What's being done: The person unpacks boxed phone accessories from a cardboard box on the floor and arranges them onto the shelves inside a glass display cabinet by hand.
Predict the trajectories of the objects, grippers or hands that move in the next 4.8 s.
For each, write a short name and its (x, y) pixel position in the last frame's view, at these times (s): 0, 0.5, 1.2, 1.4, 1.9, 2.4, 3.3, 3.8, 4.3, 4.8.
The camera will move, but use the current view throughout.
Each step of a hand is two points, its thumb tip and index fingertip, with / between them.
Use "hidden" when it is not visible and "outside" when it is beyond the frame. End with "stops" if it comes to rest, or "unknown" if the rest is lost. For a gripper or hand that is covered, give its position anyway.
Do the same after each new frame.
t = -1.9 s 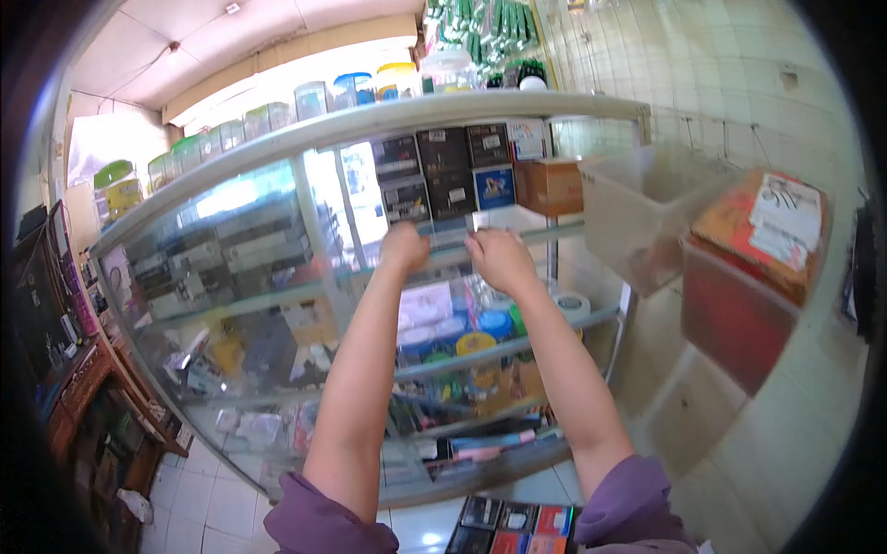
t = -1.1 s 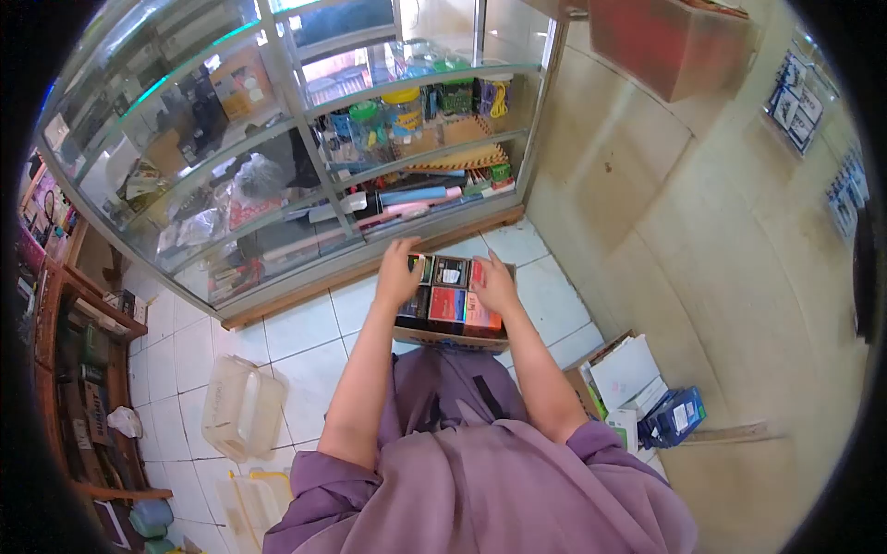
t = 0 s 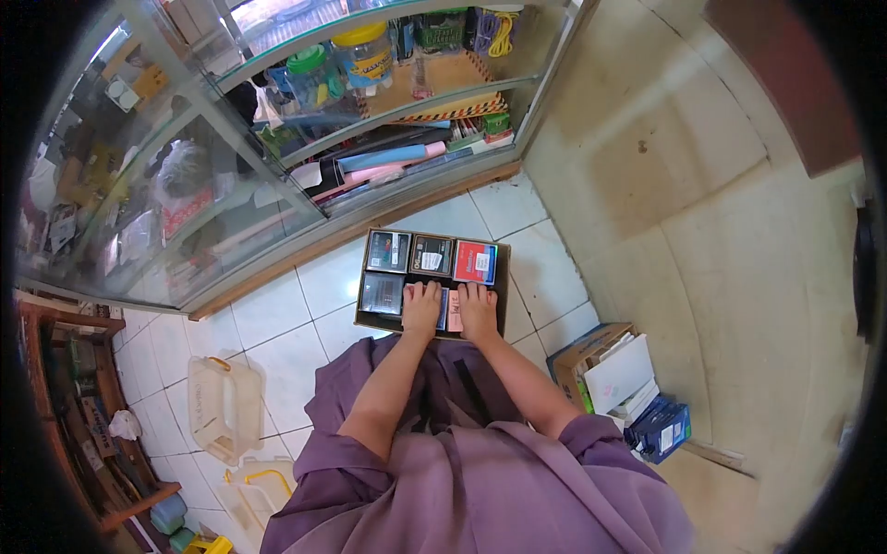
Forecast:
red and blue Meetoo box: (431, 307) (433, 333) (362, 268) (369, 270) (391, 282) (367, 275) hidden hidden hidden hidden
orange box with handwriting: (466, 310) (482, 316) (443, 265) (437, 263) (437, 272) (420, 280) hidden hidden hidden hidden
left hand: (429, 311)/(437, 281) (426, 355)/(444, 317) (389, 317)/(408, 297) (391, 324)/(416, 307) (373, 318)/(355, 305) (362, 305)/(352, 299) unknown
right hand: (465, 318)/(463, 286) (479, 351)/(497, 299) (437, 304)/(486, 269) (423, 298)/(475, 270) (423, 307)/(475, 283) (408, 323)/(469, 296) unknown

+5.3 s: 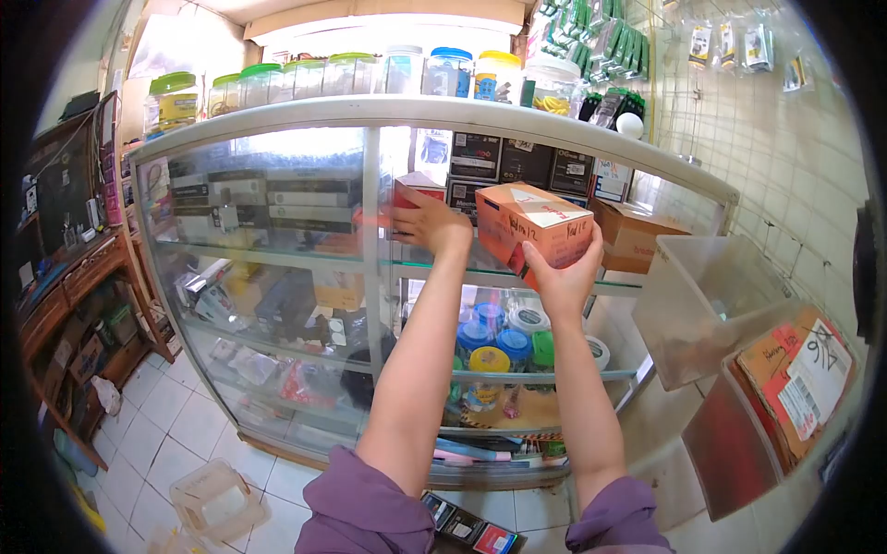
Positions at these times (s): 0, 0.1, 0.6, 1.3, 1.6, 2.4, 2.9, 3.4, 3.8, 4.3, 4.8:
orange box with handwriting: (535, 230) (531, 229) (532, 221) (434, 163) (422, 156) (419, 156) (422, 154) (423, 163) stops
left hand: (453, 213)/(391, 187) (449, 210)/(394, 184) (455, 211)/(408, 183) (421, 194)/(412, 177) (421, 168)/(406, 161) (428, 173)/(396, 171) (436, 179)/(410, 168) (447, 332)/(454, 316) (427, 553)/(432, 539) outside/(470, 534) (471, 535)/(481, 520)
right hand: (527, 247)/(594, 221) (524, 246)/(590, 221) (526, 244)/(592, 222) (422, 167)/(488, 153) (434, 161)/(473, 131) (429, 196)/(435, 165) (436, 221)/(434, 181) (479, 339)/(485, 306) outside/(514, 539) outside/(506, 543) outside/(500, 535)

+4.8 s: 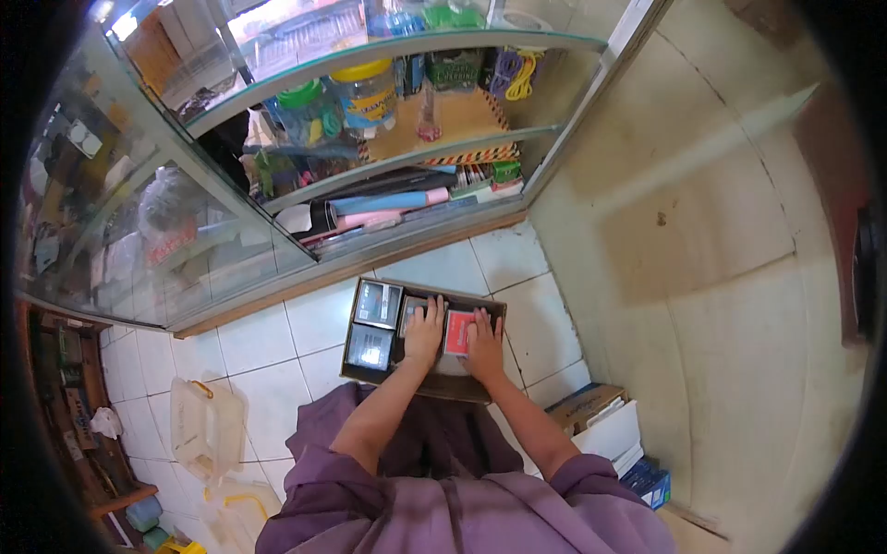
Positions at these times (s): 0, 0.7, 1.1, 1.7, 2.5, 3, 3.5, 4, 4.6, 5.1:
red and blue Meetoo box: (464, 332) (482, 379) (477, 412) hidden hidden hidden hidden hidden hidden hidden
black and gold OG Plus box: (420, 317) (426, 370) (251, 476) hidden hidden hidden hidden hidden hidden hidden
left hand: (435, 324)/(439, 298) (429, 398)/(456, 372) (296, 511)/outside unknown
right hand: (462, 353)/(470, 314) (469, 421)/(511, 386) (430, 494)/(602, 516) unknown

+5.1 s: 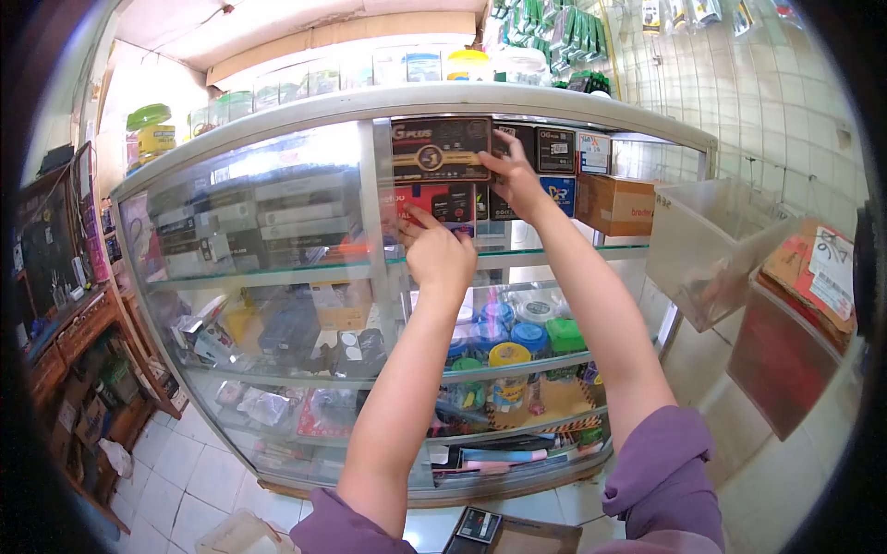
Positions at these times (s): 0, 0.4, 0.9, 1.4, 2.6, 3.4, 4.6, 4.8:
black and gold OG Plus box: (438, 150) (422, 150) (419, 149) (422, 150) hidden (423, 151) stops
black box with yellow OG lettering: hidden hidden hidden hidden (463, 553) (524, 552) (544, 215) (531, 212)
left hand: (461, 232)/(403, 211) (450, 231)/(402, 179) (443, 229)/(408, 175) (448, 225)/(409, 177) outside outside/(478, 548) (519, 239)/(495, 221) (500, 238)/(481, 239)
right hand: (481, 152)/(491, 132) (459, 155)/(471, 137) (461, 170)/(469, 156) (456, 176)/(471, 162) outside/(465, 547) outside/(568, 541) (591, 222)/(610, 198) (576, 234)/(585, 209)

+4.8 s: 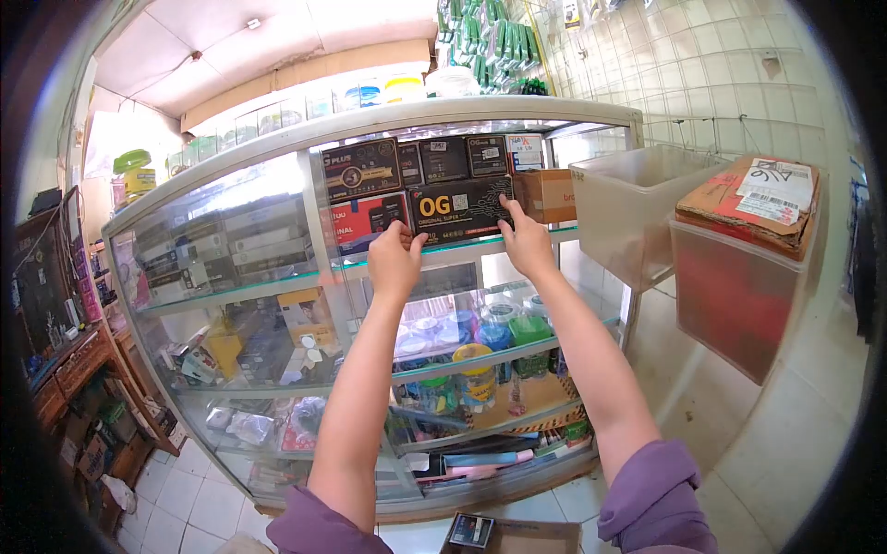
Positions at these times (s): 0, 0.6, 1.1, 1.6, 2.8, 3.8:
black box with multicolored TOP print: (471, 530) (471, 530) (471, 530) (471, 530) (503, 525) (474, 170)
left hand: (426, 235)/(410, 238) (415, 233)/(398, 235) (416, 229)/(406, 233) (448, 497)/(440, 488) (467, 529)/(474, 532) (415, 219)/(407, 184)
right hand: (500, 223)/(505, 199) (479, 225)/(492, 207) (483, 241)/(496, 225) (525, 500)/(525, 481) (515, 540)/(544, 513) (518, 208)/(542, 167)

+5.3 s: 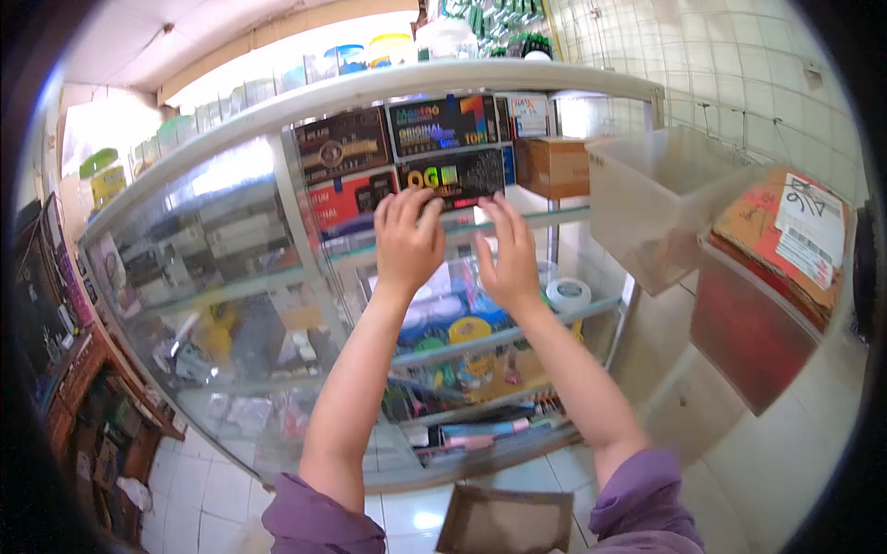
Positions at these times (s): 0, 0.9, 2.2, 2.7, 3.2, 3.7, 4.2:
shallow brown cardboard box: (506, 524) (505, 531) outside outside hidden hidden hidden
left hand: (433, 225)/(435, 201) (451, 542)/(431, 536) outside outside (411, 529)/(410, 517) outside outside
right hand: (485, 239)/(492, 205) (557, 539)/(576, 519) outside/(332, 553) (378, 546)/(385, 532) outside unknown

